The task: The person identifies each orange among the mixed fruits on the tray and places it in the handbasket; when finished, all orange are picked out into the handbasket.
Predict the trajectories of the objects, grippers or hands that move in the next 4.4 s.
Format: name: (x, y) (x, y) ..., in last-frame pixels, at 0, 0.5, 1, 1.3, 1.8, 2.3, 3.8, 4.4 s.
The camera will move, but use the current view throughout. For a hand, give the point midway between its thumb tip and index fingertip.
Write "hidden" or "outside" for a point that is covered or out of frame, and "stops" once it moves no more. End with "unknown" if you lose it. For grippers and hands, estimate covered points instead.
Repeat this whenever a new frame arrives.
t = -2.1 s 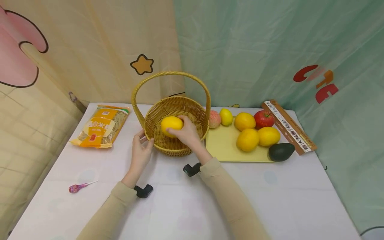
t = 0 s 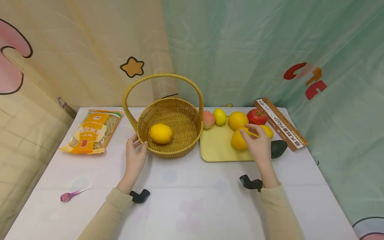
yellow-orange citrus fruit: (241, 139) (241, 139) (242, 139) (241, 139) (240, 137) (237, 135) (182, 125) (183, 125)
right hand: (242, 127) (247, 133) (246, 135) (243, 134) (240, 134) (237, 131) (179, 125) (179, 124)

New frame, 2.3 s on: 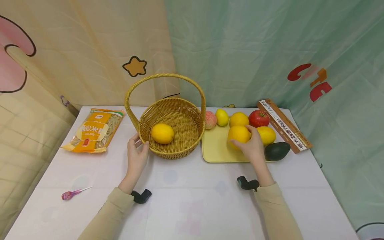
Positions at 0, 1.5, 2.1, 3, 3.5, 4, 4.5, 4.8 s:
yellow-orange citrus fruit: (239, 137) (183, 125) (185, 125) (185, 131) stops
right hand: (239, 133) (180, 125) (181, 124) (202, 126) (238, 128) (264, 125) (262, 131) (259, 132)

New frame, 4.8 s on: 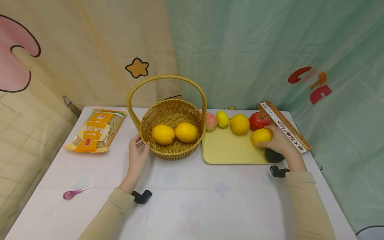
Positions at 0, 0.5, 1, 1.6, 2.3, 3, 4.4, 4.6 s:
yellow-orange citrus fruit: (262, 137) (261, 137) (254, 136) (222, 136) (181, 135) (176, 140) (186, 139) (186, 139)
right hand: (260, 134) (260, 134) (253, 134) (223, 134) (180, 133) (174, 139) (197, 127) (212, 122)

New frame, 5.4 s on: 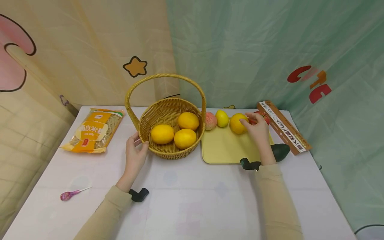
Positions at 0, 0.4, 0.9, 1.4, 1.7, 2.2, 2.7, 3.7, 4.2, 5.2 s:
yellow-orange citrus fruit: (239, 123) (239, 123) (238, 124) (238, 124) (239, 125) (229, 124) (203, 128) (168, 141) (162, 140) (159, 141)
right hand: (243, 116) (243, 118) (241, 121) (241, 122) (242, 123) (232, 123) (203, 127) (166, 140) (162, 140) (158, 139)

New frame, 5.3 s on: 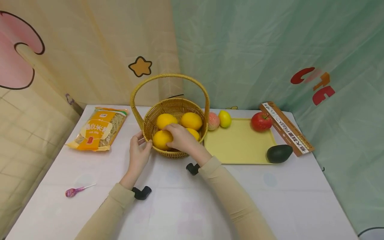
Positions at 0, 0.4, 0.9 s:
right hand: (162, 138) (164, 137) (180, 133)

